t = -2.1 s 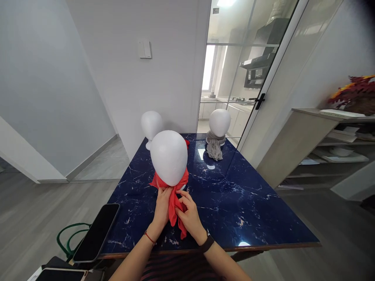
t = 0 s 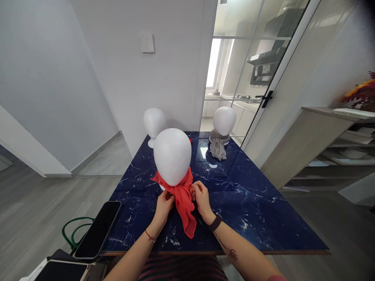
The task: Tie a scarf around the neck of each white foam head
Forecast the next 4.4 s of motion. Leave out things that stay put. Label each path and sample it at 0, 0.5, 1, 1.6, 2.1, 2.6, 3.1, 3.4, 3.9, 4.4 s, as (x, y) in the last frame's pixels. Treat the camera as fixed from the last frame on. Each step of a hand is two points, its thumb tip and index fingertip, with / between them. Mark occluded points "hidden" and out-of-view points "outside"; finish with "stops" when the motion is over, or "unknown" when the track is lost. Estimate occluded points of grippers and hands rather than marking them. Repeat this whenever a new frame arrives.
coral red scarf: (182, 196) (183, 196) (180, 189) (178, 188) (175, 191) (178, 195) (181, 199) stops
left hand: (177, 194)/(176, 192) (180, 193)/(177, 188) (182, 193)/(179, 190) (174, 195)/(172, 194) (175, 197)/(175, 195) (178, 203)/(182, 199) (181, 202)/(181, 196) (179, 199)/(180, 199) (177, 197)/(179, 194) (182, 203)/(183, 198)
right hand: (190, 184)/(190, 189) (185, 184)/(181, 190) (188, 180)/(188, 175) (192, 184)/(187, 182) (194, 183)/(189, 180) (177, 214)/(171, 212) (190, 204)/(188, 198) (181, 199)/(180, 198) (184, 197)/(182, 199) (181, 197)/(185, 203)

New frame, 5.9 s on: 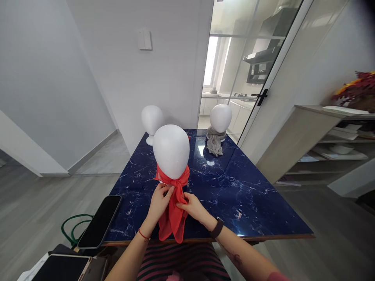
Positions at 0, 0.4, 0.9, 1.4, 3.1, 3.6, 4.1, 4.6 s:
white foam head: (171, 151) (171, 151) (171, 151) (171, 151) (239, 146) (248, 135) (245, 134) (241, 134)
coral red scarf: (175, 197) (176, 196) (174, 195) (176, 196) (228, 186) (234, 167) (233, 164) (233, 164)
left hand: (174, 189)/(176, 191) (173, 185)/(175, 186) (171, 186)/(171, 186) (157, 185)/(152, 176) (224, 169)/(226, 155) (236, 155)/(234, 143) (212, 174)/(213, 164) (186, 182)/(188, 182)
right hand: (177, 205)/(179, 203) (183, 183)/(184, 190) (180, 189)/(184, 183) (191, 191)/(197, 173) unknown

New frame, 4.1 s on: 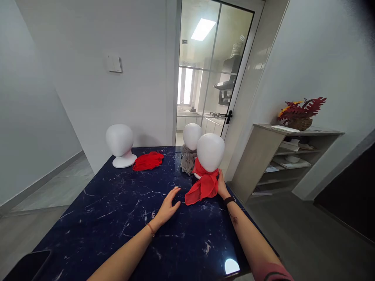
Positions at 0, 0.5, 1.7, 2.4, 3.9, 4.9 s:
bright red scarf: (148, 161) (148, 161) (148, 161) (148, 163) (134, 207) (147, 206)
left hand: (180, 199)/(182, 187) (148, 214)/(150, 214) (135, 205)/(137, 203) (135, 203)/(138, 203) unknown

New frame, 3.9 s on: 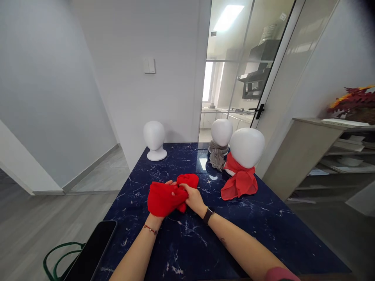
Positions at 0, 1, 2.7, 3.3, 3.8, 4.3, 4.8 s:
bright red scarf: (172, 195) (186, 195) (193, 184) (202, 182) (203, 180) (205, 182) (198, 205)
white foam head: (154, 137) (154, 137) (163, 144) (170, 166) (174, 167) stops
right hand: (187, 196)/(180, 185) (185, 201)/(180, 182) (194, 187)/(189, 183) (201, 183)/(197, 178) (202, 183)/(198, 175) (203, 181)/(201, 177) (198, 205)/(192, 198)

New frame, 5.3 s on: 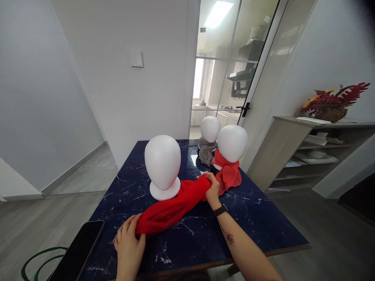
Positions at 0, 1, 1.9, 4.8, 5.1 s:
bright red scarf: (176, 205) (161, 191) (170, 197) (191, 182) (189, 189)
left hand: (142, 226)/(142, 214) (118, 196)/(115, 184) (138, 221)/(144, 211) (147, 177)/(151, 177) unknown
right hand: (204, 181)/(202, 176) (211, 179)/(200, 171) (211, 174)/(207, 174) unknown

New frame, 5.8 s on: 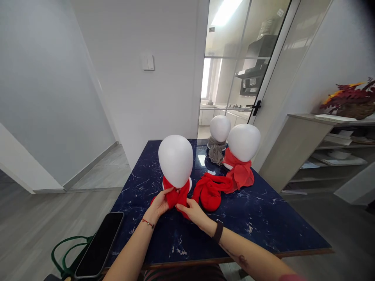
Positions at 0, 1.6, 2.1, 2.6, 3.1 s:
bright red scarf: (180, 196) (172, 206) (196, 218) (211, 198) (154, 162)
right hand: (176, 205)/(178, 207) (159, 231)/(155, 231) unknown

